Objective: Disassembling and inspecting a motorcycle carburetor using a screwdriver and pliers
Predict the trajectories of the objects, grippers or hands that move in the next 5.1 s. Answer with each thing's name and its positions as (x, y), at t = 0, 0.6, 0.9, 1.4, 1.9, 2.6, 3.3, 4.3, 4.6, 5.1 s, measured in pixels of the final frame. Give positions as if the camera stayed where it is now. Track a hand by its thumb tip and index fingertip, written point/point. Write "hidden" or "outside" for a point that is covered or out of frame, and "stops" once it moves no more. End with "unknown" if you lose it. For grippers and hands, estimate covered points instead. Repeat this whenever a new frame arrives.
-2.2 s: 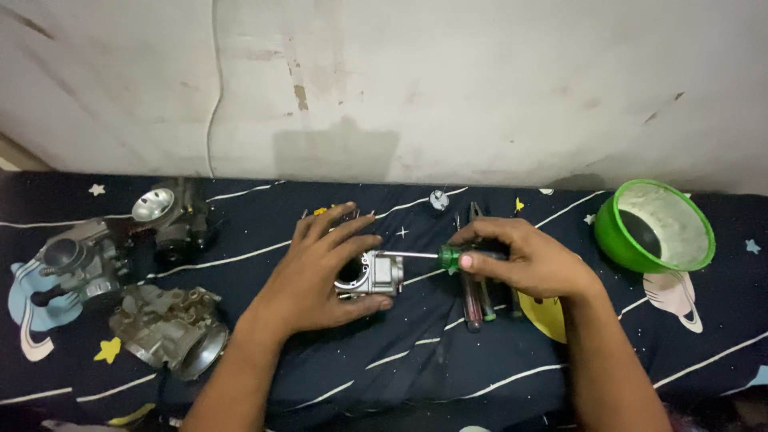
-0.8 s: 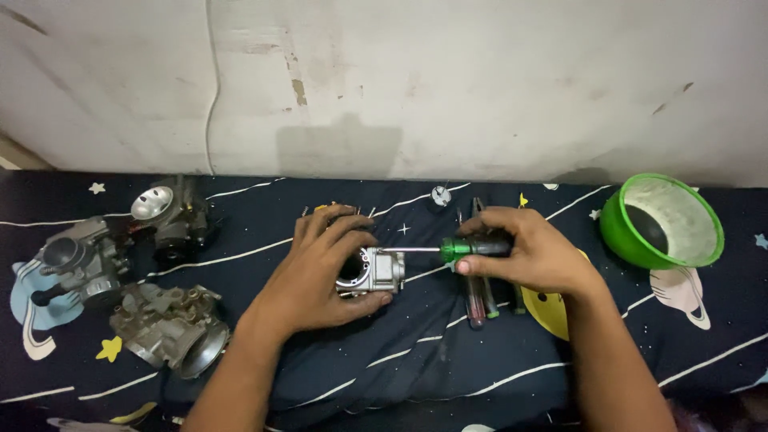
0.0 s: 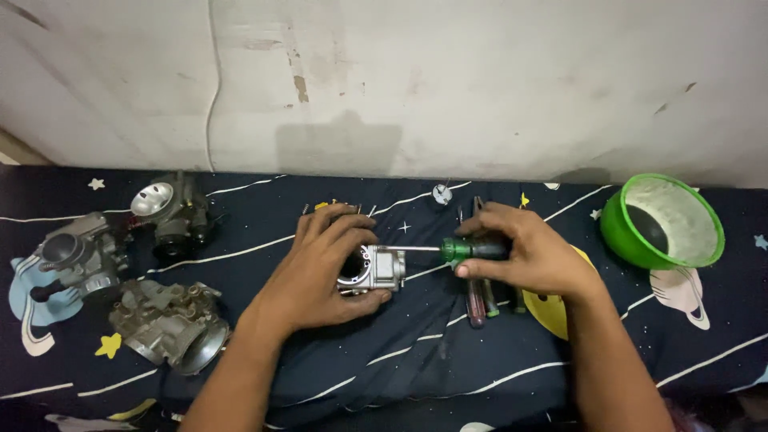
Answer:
right hand: (460, 271)/(455, 237) (463, 260)/(458, 226) (470, 234)/(458, 236) (460, 264)/(456, 232) (460, 270)/(459, 243) (471, 254)/(459, 240) (459, 270)/(456, 244) (456, 263)/(457, 244) (449, 274)/(451, 249) (453, 268)/(451, 241)

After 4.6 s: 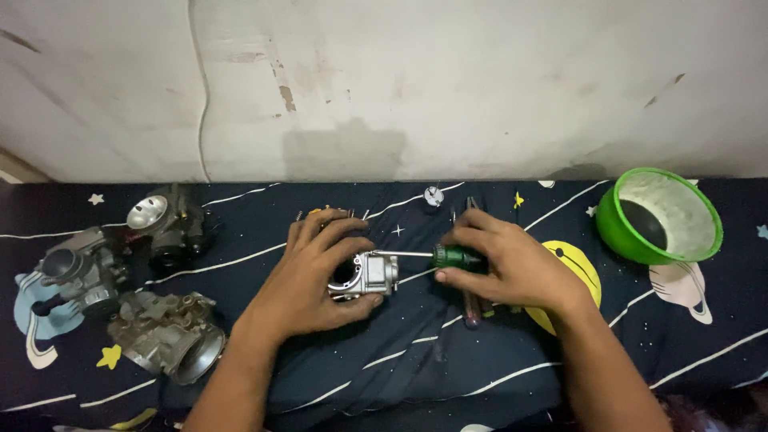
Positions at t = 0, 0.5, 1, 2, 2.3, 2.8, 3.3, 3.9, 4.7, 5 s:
right hand: (438, 276)/(441, 251) (442, 271)/(440, 243) (439, 271)/(441, 232) (443, 260)/(442, 245) (440, 271)/(446, 241) (432, 277)/(445, 248) (444, 275)/(451, 242) (440, 268)/(441, 239) (448, 264)/(452, 235) (437, 270)/(448, 241)

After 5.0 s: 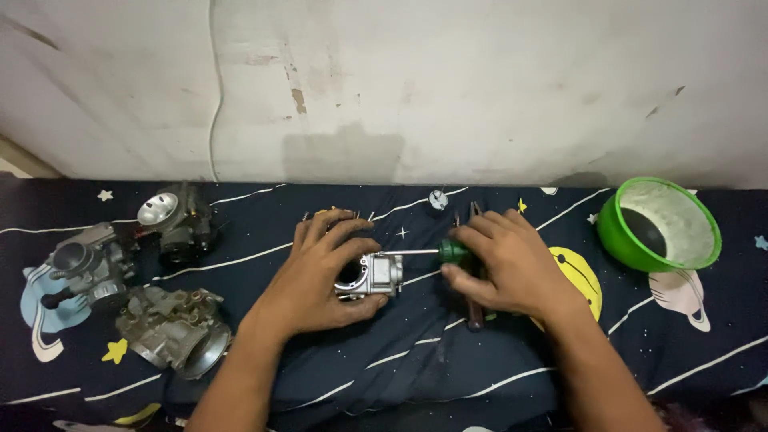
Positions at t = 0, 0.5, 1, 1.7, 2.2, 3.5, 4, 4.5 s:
green-handled screwdriver: (449, 251) (448, 254) (454, 261) (486, 274) (459, 280) (452, 317) stops
right hand: (441, 272)/(453, 243) (454, 272)/(452, 237) (455, 276)/(443, 245) (477, 284)/(482, 258) (442, 276)/(468, 279) (381, 251)/(386, 255) (387, 251)/(387, 251) (383, 261)/(389, 260)

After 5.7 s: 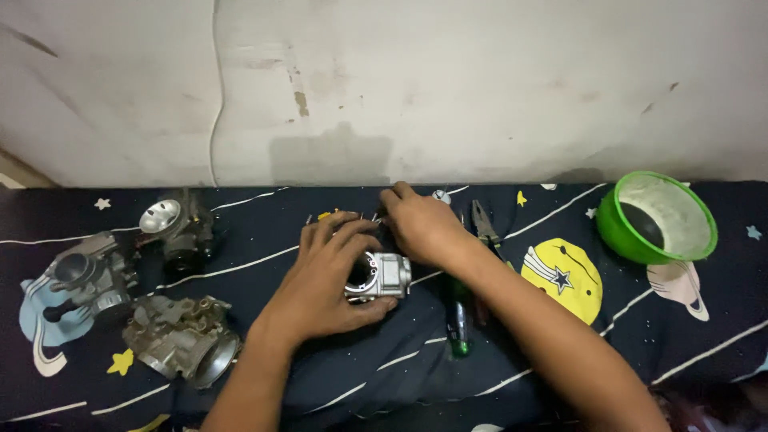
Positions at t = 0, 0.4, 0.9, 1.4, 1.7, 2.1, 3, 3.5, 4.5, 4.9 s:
silver carburetor body: (361, 276) (362, 276) (362, 276) (360, 277) (363, 274) (363, 274) (362, 272) (357, 266) (358, 264) (355, 260)
silver carburetor float bowl: (395, 275) (395, 275) (395, 275) (395, 275) (398, 274) (399, 273) (400, 270) (400, 262) (407, 262) (414, 259)
left hand: (391, 307)/(379, 253) (391, 308)/(379, 252) (392, 308)/(380, 252) (391, 307)/(379, 252) (391, 306)/(382, 249) (395, 308)/(385, 249) (396, 297)/(384, 251) (395, 292)/(377, 243) (400, 282)/(370, 242) (394, 275)/(362, 237)
right hand: (386, 224)/(390, 208) (386, 218)/(387, 209) (387, 220)/(390, 211) (399, 293)/(391, 253) (403, 316)/(391, 248) (403, 289)/(402, 270) (421, 244)/(431, 249) (402, 306)/(409, 233) (404, 302)/(404, 239) (411, 296)/(410, 235)

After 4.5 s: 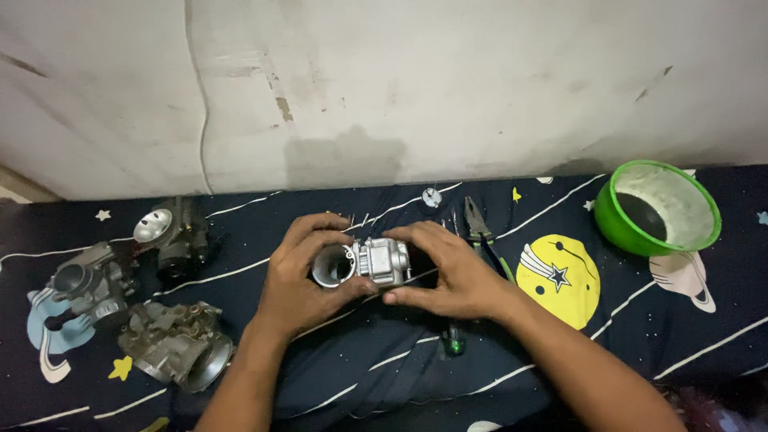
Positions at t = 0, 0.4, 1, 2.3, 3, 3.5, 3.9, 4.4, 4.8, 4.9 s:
silver carburetor body: (337, 265) (334, 262) (336, 261) (269, 236) (221, 230) (218, 230) (218, 231) (236, 233) (299, 248) (325, 253)
silver carburetor float bowl: (388, 262) (395, 258) (401, 259) (346, 237) (286, 218) hidden hidden hidden hidden (259, 227)
left hand: (379, 282)/(350, 243) (372, 276)/(342, 238) (370, 273)/(339, 236) (236, 212)/(245, 211) (154, 226)/(177, 217) (157, 225)/(178, 216) (151, 227)/(176, 215) (181, 227)/(203, 217) (265, 244)/(281, 217) (294, 259)/(309, 226)
right hand: (386, 302)/(384, 239) (393, 296)/(390, 234) (402, 295)/(398, 232) (354, 272)/(349, 219) (281, 258)/(289, 207) (276, 249)/(277, 208) (271, 252)/(267, 209) (294, 246)/(278, 197) (336, 295)/(320, 210) (341, 313)/(333, 218)

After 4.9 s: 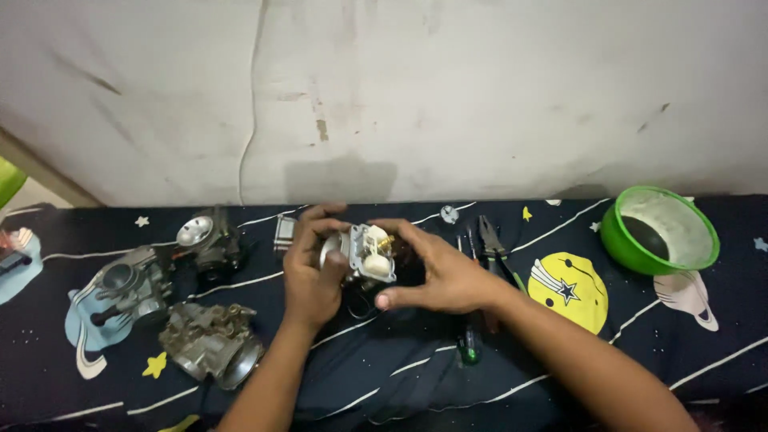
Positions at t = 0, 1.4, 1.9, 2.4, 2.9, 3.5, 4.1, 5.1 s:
silver carburetor body: (362, 254) (400, 253) (399, 251) (401, 251) (399, 251) (404, 257) (413, 251) (394, 258)
left hand: (340, 257)/(346, 231) (400, 285)/(393, 237) (393, 279)/(401, 248) (388, 279)/(409, 233) (389, 274)/(408, 231) (402, 293)/(418, 246) (415, 300)/(405, 229) (406, 288)/(391, 221)
right hand: (376, 309)/(368, 225) (425, 276)/(419, 217) (415, 272)/(416, 229) (416, 278)/(424, 232) (416, 277)/(422, 229) (410, 298)/(423, 214) (432, 289)/(428, 215) (425, 283)/(426, 223)

